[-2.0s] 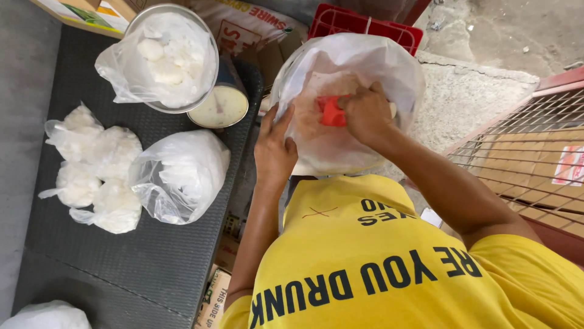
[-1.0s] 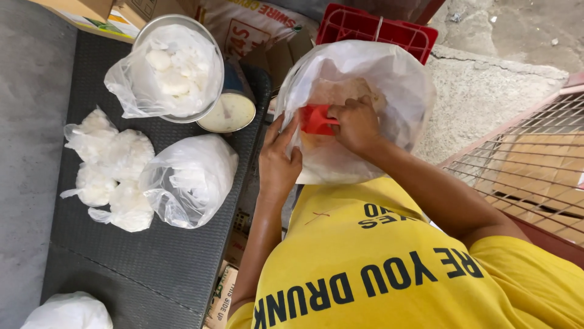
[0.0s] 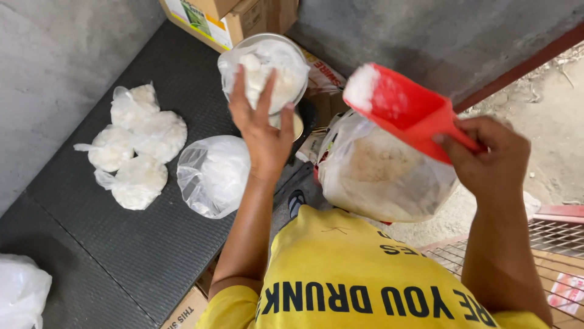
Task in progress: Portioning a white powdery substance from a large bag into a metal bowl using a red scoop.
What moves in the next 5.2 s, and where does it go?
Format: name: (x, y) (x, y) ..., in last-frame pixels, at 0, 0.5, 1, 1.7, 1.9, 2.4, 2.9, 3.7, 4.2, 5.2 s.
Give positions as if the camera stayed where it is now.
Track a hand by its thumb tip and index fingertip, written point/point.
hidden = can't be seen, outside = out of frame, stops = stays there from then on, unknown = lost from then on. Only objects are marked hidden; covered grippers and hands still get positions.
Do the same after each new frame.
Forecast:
red plastic scoop: (408, 112) (297, 64) (296, 55) (301, 63) (285, 72) (279, 71) (289, 61) (316, 67) (437, 122) (366, 142)
left hand: (286, 106)/(274, 73) (269, 98)/(247, 74) (268, 97)/(247, 71) (263, 98)/(245, 71) (258, 98)/(243, 73) (254, 102)/(242, 78) (258, 98)/(244, 71) (265, 108)/(248, 80) (321, 123)/(320, 102) (347, 156)/(350, 131)
right hand: (441, 136)/(453, 130) (323, 70)/(319, 68) (327, 63)/(326, 63) (324, 64)/(322, 65) (303, 74)/(311, 77) (296, 71)/(303, 75) (308, 70)/(315, 67) (348, 76)/(349, 68) (465, 141)/(471, 139) (378, 156)/(376, 150)

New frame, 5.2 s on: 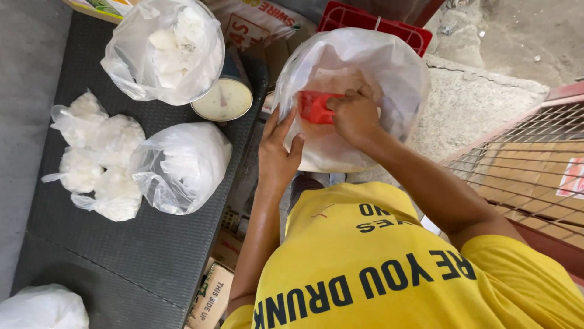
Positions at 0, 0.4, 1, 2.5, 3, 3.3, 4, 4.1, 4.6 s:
red plastic scoop: (320, 107) (316, 102) (325, 110) (186, 78) (175, 70) (179, 73) (191, 69) (191, 68) (344, 77)
left hand: (301, 136)/(294, 109) (301, 136)/(293, 110) (300, 138)/(294, 113) (179, 124)/(132, 103) (188, 135)/(135, 111) (189, 134)/(138, 109) (193, 138)/(147, 112) (196, 137)/(150, 111) (263, 139)/(236, 113)
right hand: (338, 118)/(333, 113) (334, 107)/(330, 99) (341, 121)/(339, 108) (215, 70)/(218, 68) (197, 70)/(203, 63) (198, 69)/(205, 66) (223, 67)/(229, 70) (235, 62)/(224, 63) (387, 95)/(390, 90)

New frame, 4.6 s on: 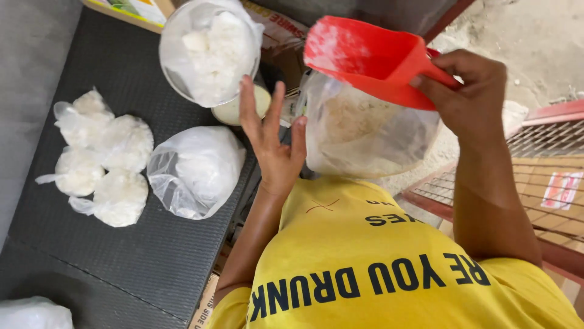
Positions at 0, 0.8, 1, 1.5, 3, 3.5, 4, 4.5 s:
red plastic scoop: (379, 62) (351, 89) (347, 91) (341, 98) (382, 120) (265, 32) (235, 33) (226, 62)
left hand: (300, 115)/(280, 86) (323, 123)/(316, 93) (325, 124)/(317, 92) (327, 124)/(318, 94) (315, 128)/(309, 104) (236, 96)/(196, 66) (233, 101)/(187, 76) (239, 100)/(191, 72)
right hand: (421, 81)/(425, 75) (361, 101)/(358, 97) (359, 102)/(354, 98) (356, 108)/(351, 96) (410, 137)/(414, 130) (317, 41)/(315, 37) (270, 37)/(268, 39) (264, 61)/(258, 59)

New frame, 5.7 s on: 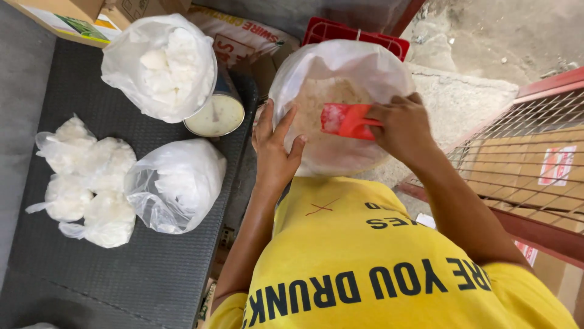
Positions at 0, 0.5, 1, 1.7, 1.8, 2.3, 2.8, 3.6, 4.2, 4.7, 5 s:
red plastic scoop: (349, 121) (329, 110) (322, 98) (312, 107) (310, 108) (313, 107) (356, 121) (238, 78) (180, 99) (181, 97) (171, 102)
left hand: (304, 138)/(295, 108) (305, 145)/(292, 113) (304, 143)/(292, 114) (304, 142)/(292, 114) (304, 143)/(292, 115) (305, 143)/(292, 116) (299, 145)/(287, 119) (169, 142)/(106, 133) (176, 141)/(131, 132) stops
right hand: (372, 126)/(370, 117) (349, 112)/(342, 105) (340, 107)/(335, 98) (330, 113)/(324, 103) (326, 116)/(320, 107) (328, 119)/(323, 107) (378, 134)/(384, 128) (273, 80)/(279, 74) (206, 96)/(207, 88) (207, 95)/(199, 88) (198, 99)/(190, 101)

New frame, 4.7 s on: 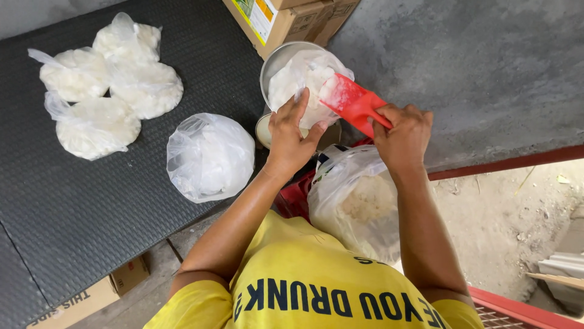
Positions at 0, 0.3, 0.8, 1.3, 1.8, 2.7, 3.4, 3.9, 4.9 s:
red plastic scoop: (356, 104) (350, 101) (349, 101) (349, 100) (350, 100) (351, 98) (362, 107) (412, 156) (405, 192)
left hand: (322, 127)/(304, 91) (324, 127)/(306, 90) (324, 128)/(306, 92) (323, 130)/(305, 94) (323, 130)/(307, 94) (326, 131)/(309, 94) (338, 135)/(319, 91) (387, 168)/(386, 119) (382, 188)/(402, 153)
right hand: (374, 121)/(377, 113) (369, 118)/(368, 114) (367, 115)/(362, 107) (369, 115)/(364, 108) (371, 118)/(367, 111) (373, 114)/(372, 110) (384, 129)/(392, 129) (425, 182)/(431, 185) (413, 206)/(410, 197)

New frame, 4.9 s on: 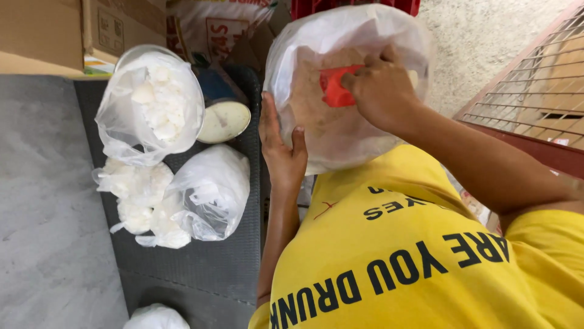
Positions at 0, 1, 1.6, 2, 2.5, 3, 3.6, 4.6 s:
red plastic scoop: (339, 86) (318, 92) (314, 77) (323, 86) (361, 122) (225, 133) (178, 143) (168, 151)
left hand: (298, 129)/(266, 94) (282, 137)/(270, 94) (282, 137)/(270, 97) (286, 137)/(276, 97) (281, 146)/(270, 119) (175, 194)/(121, 191) (186, 186)/(139, 181) (187, 184)/(140, 174)
right hand: (360, 88)/(348, 83) (342, 98)/(334, 92) (332, 79)/(323, 71) (341, 92)/(333, 80) (400, 139)/(404, 128) (266, 130)/(263, 120) (208, 137)/(197, 139) (198, 143)/(188, 146)

